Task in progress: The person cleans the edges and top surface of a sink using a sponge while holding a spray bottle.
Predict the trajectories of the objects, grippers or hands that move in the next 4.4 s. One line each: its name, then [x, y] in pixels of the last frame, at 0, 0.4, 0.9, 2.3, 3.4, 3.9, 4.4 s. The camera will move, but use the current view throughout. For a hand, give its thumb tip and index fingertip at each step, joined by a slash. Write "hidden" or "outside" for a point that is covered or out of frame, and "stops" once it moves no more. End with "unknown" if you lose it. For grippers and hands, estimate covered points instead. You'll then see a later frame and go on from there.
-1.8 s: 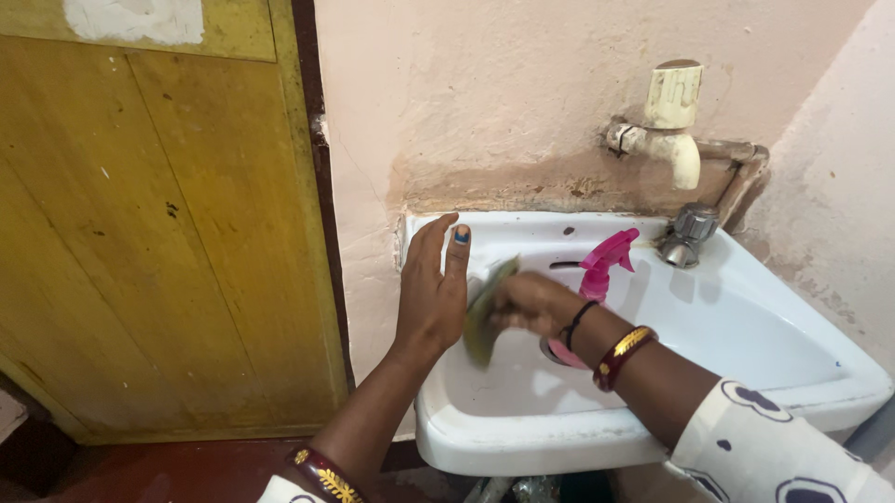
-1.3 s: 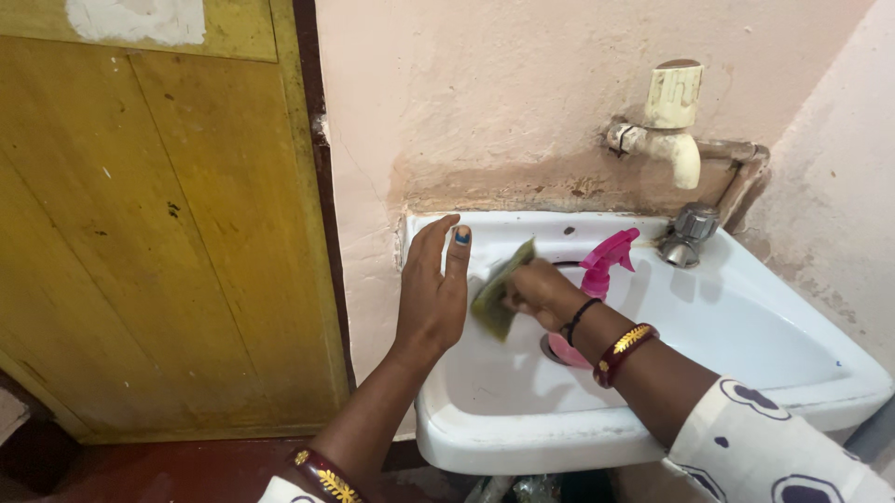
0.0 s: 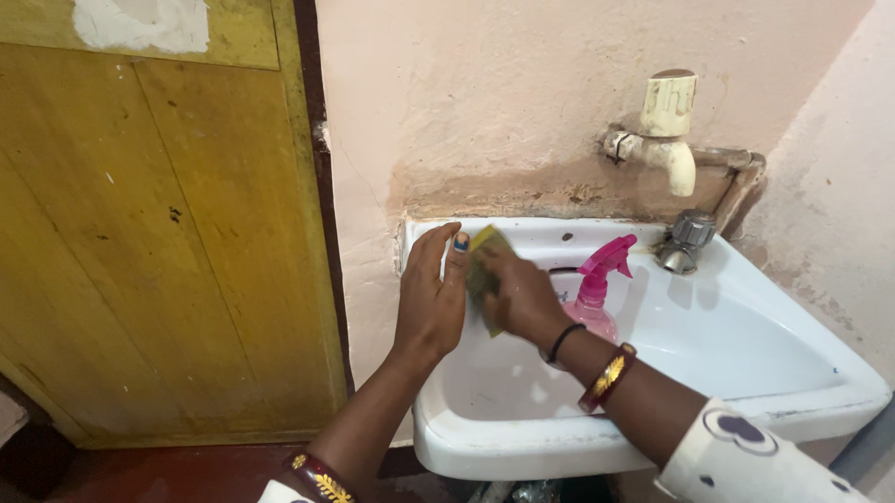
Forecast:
green and yellow scouring sponge: [485, 272] [486, 250] [487, 263] [494, 258] [488, 267] stops
left hand: [458, 241]/[456, 226] [456, 241]/[455, 226] [456, 242]/[453, 228] [480, 251]/[460, 228] [474, 241]/[457, 220] stops
right hand: [487, 291]/[483, 268] [497, 282]/[472, 252] [504, 297]/[462, 260] [486, 288]/[453, 270] [503, 289]/[464, 270] [497, 293]/[453, 272] [496, 294]/[452, 274]

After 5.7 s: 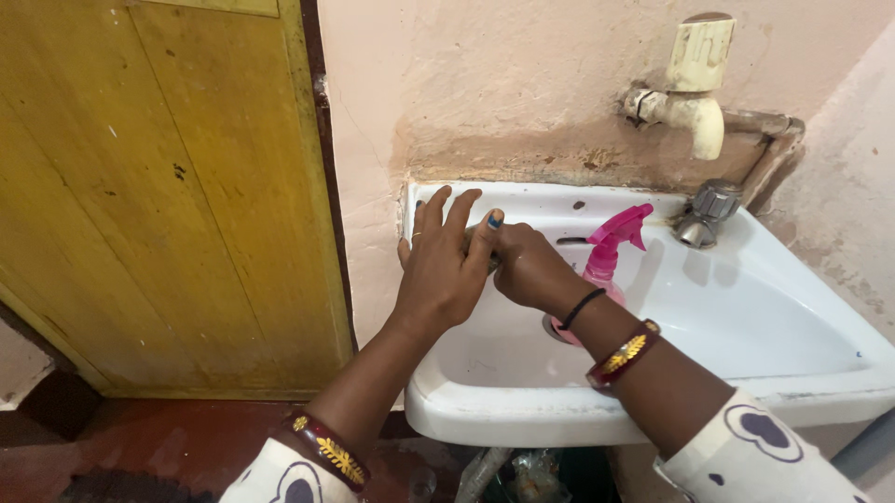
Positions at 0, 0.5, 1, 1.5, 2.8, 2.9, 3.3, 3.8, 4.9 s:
green and yellow scouring sponge: [494, 261] [493, 258] [492, 254] [492, 251] hidden hidden [535, 228] [531, 226] hidden
right hand: [502, 262]/[465, 247] [498, 262]/[461, 250] [499, 266]/[463, 241] [505, 262]/[469, 242] [473, 261]/[463, 245] [491, 261]/[465, 252] [502, 265]/[467, 226] [497, 268]/[464, 225] [495, 272]/[459, 246]

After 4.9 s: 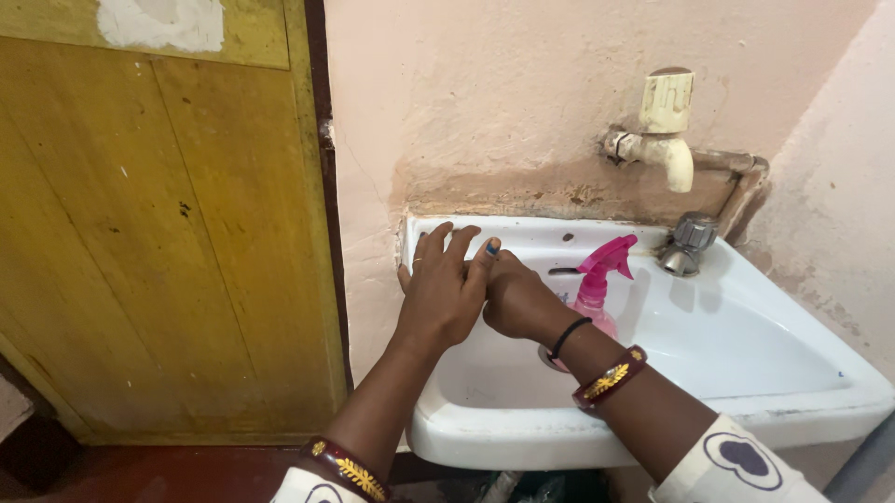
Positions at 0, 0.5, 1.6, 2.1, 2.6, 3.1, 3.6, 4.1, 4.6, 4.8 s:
green and yellow scouring sponge: hidden hidden [477, 354] [475, 332] [496, 364] [486, 356] [474, 322] [488, 362] [502, 374] [504, 425]
left hand: [491, 247]/[475, 231] [487, 247]/[473, 232] [454, 258]/[455, 238] [454, 286]/[450, 249] [486, 315]/[461, 253] [463, 307]/[449, 253] [462, 303]/[452, 251] [469, 307]/[451, 255] [403, 323]/[422, 307] [408, 322]/[420, 303]
right hand: [489, 299]/[455, 275] [492, 299]/[455, 282] [517, 363]/[453, 342] [485, 339]/[446, 322] [511, 372]/[471, 358] [506, 365]/[457, 344] [486, 330]/[444, 301] [503, 370]/[450, 347] [532, 384]/[475, 350] [534, 467]/[475, 396]

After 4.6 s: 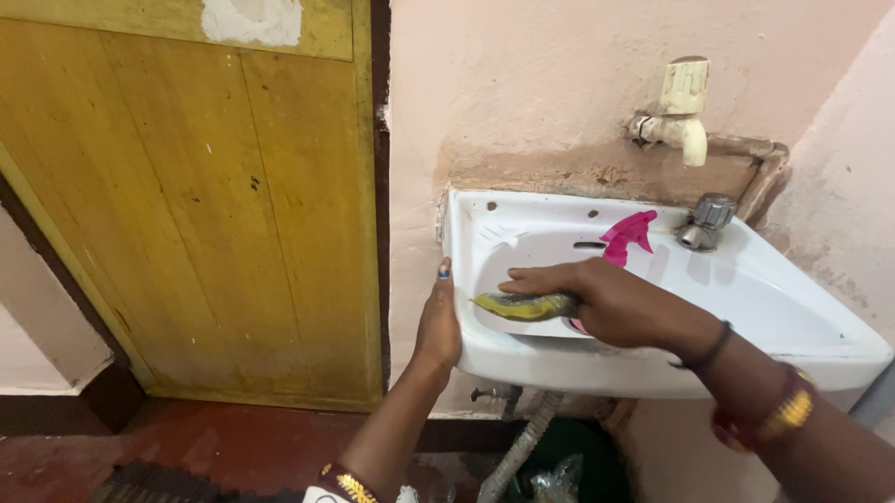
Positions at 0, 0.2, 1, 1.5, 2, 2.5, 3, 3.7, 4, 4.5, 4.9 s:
green and yellow scouring sponge: [526, 306] [527, 339] [499, 327] [559, 322] [531, 332] [517, 338] [550, 340] [544, 342] [529, 345] [518, 343] [612, 350]
left hand: [442, 271]/[456, 265] [447, 269]/[454, 261] [472, 254]/[448, 238] [469, 254]/[444, 239] [475, 262]/[442, 235] [484, 270]/[451, 232] [482, 270]/[453, 233] [476, 271]/[453, 234] [469, 273]/[447, 237] [474, 274]/[451, 237] [498, 274]/[470, 224]
right hand: [551, 315]/[504, 285] [551, 369]/[504, 319] [506, 330]/[494, 297] [553, 332]/[546, 302] [511, 349]/[509, 297] [489, 364]/[496, 305] [523, 382]/[540, 303] [518, 377]/[530, 310] [504, 386]/[518, 310] [490, 387]/[504, 312] [580, 396]/[588, 316]

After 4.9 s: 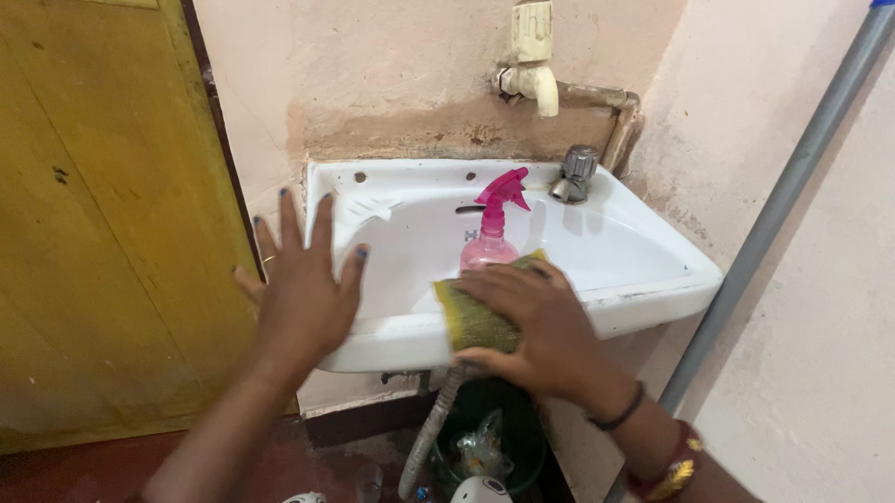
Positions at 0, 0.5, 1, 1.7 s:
green and yellow scouring sponge: [484, 310] [547, 304] [555, 299] [556, 299]
left hand: [363, 248]/[328, 198] [476, 251]/[453, 202] [469, 240]/[439, 201] [468, 236]/[440, 204]
right hand: [457, 364]/[458, 279] [524, 351]/[523, 273] [532, 349]/[529, 269] [536, 348]/[530, 272]

